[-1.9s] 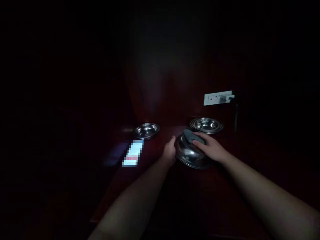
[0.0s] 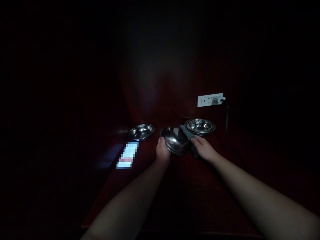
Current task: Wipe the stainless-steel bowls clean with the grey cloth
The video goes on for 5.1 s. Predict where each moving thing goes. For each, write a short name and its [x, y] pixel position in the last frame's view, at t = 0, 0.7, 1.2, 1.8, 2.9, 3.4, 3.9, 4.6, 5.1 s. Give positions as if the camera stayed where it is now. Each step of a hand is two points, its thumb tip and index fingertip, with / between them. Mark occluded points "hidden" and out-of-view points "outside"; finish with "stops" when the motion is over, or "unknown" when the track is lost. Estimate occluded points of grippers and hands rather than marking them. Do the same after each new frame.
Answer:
left hand: [162, 137]/[166, 134] [177, 139]/[181, 139] [166, 135]/[180, 138] [174, 138]/[178, 138] [174, 138]/[175, 137] [178, 141]/[180, 138] [170, 137]/[179, 138] [172, 137]/[182, 138] [167, 136]/[180, 137]
right hand: [190, 138]/[185, 136] [189, 138]/[185, 133] [191, 138]/[185, 136] [191, 137]/[185, 133] [194, 137]/[188, 137] [192, 137]/[186, 133] [194, 137]/[190, 141] [186, 142]/[187, 145] [186, 143]/[187, 146]

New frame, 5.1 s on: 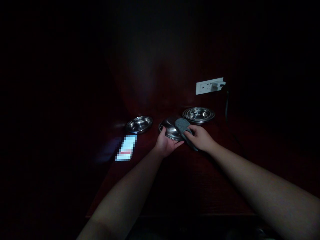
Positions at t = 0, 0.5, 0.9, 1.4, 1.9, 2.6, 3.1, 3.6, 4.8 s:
grey cloth: [185, 129] [187, 124] [188, 124] [183, 124] [182, 125] [178, 127] [185, 124] [185, 124] [182, 131]
right hand: [184, 132]/[185, 135] [188, 129]/[189, 123] [188, 129]/[188, 122] [187, 129]/[180, 125] [186, 132]/[181, 124] [184, 134]/[178, 126] [187, 130]/[182, 124] [188, 129]/[182, 126] [184, 132]/[181, 136]

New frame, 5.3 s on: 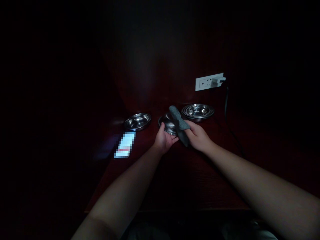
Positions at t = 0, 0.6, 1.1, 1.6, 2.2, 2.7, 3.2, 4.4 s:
grey cloth: [179, 124] [182, 120] [183, 119] [183, 119] [184, 119] [186, 121] [183, 119] [176, 125]
right hand: [183, 127]/[176, 125] [186, 124]/[180, 122] [186, 124]/[181, 121] [187, 123]/[182, 121] [187, 123]/[182, 122] [188, 124]/[183, 124] [186, 125]/[180, 121] [184, 133]/[179, 132]

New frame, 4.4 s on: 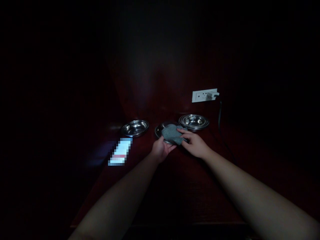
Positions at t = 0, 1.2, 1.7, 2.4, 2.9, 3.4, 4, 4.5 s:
grey cloth: [174, 134] [173, 134] [174, 134] [179, 129] stops
right hand: [181, 142]/[176, 141] [181, 144]/[176, 141] [182, 142]/[177, 141] [183, 134]/[183, 133] [184, 136]/[183, 128] [184, 136]/[182, 128] stops

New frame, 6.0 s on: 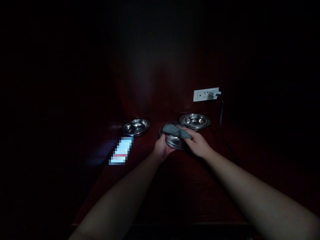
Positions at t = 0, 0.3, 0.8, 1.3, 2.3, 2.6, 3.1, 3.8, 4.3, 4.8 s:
grey cloth: [176, 131] [175, 131] [179, 129] [180, 129] [179, 129] [179, 129] [179, 129] [182, 127] [177, 130] [182, 127]
right hand: [182, 136]/[176, 131] [181, 136]/[176, 131] [184, 135]/[180, 128] [185, 135]/[181, 128] [184, 134]/[180, 128] [184, 134]/[180, 128] [184, 134]/[180, 127] [186, 132]/[182, 128] [183, 135]/[177, 129] [186, 131]/[182, 127]

